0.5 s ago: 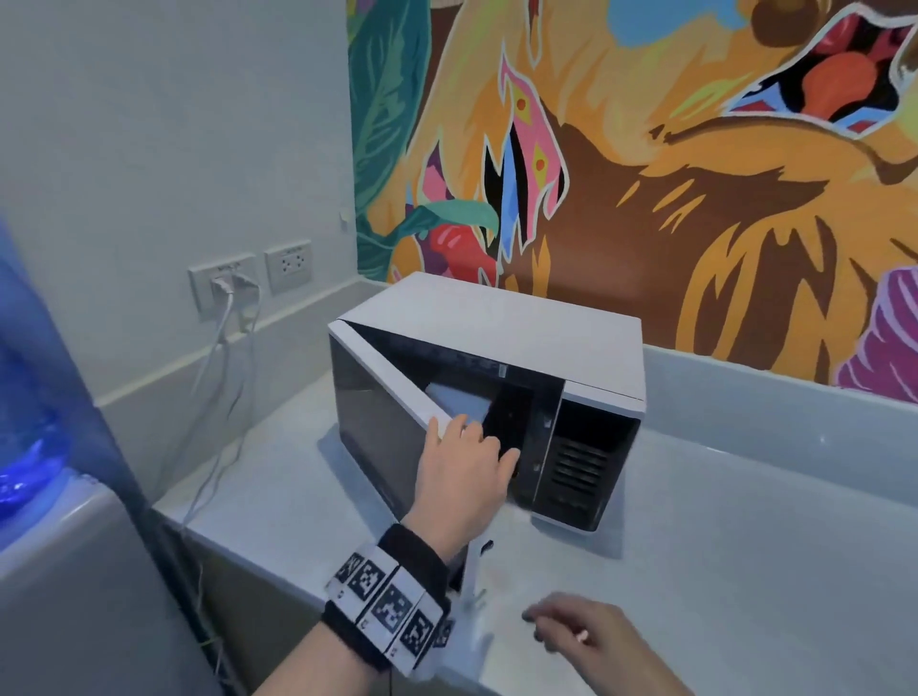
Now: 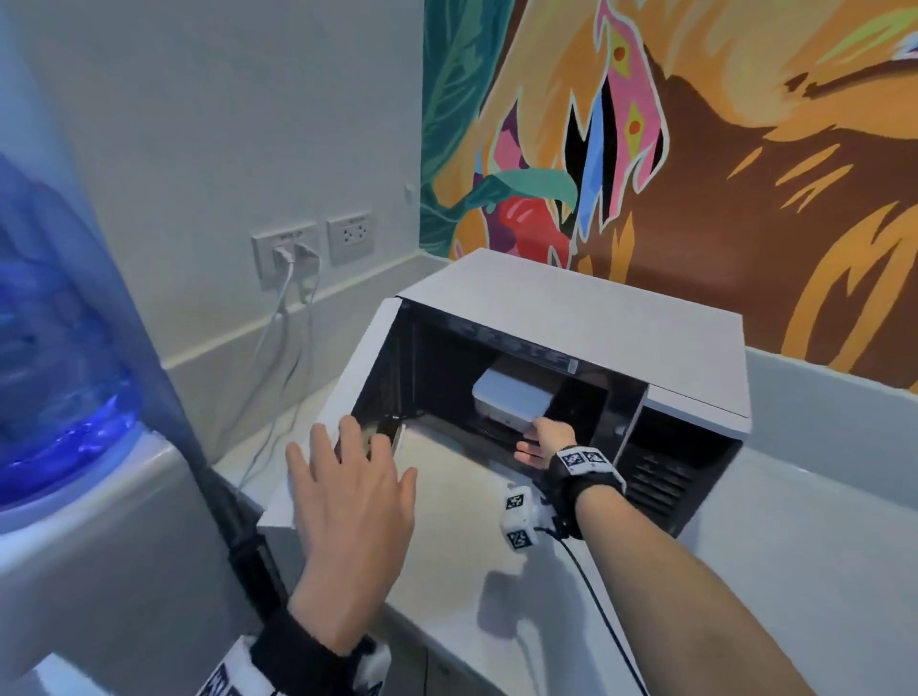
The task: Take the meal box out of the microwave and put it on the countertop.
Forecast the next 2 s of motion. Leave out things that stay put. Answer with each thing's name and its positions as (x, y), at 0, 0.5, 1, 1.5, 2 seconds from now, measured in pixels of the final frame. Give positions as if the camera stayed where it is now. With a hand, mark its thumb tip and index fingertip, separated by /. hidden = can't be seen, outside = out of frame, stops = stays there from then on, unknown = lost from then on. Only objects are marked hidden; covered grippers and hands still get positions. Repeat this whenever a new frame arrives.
microwave door: (356, 402) (295, 402) stops
white rectangular meal box: (514, 392) (514, 392) (516, 399) (507, 487) (768, 664)
left hand: (402, 487)/(368, 483) (480, 384)/(477, 372) (489, 384)/(486, 388) (471, 422)/(468, 424) (681, 601)/(669, 615)
right hand: (531, 424)/(527, 427) (523, 409)/(526, 416) (525, 411)/(532, 422) (556, 520)/(551, 502) outside

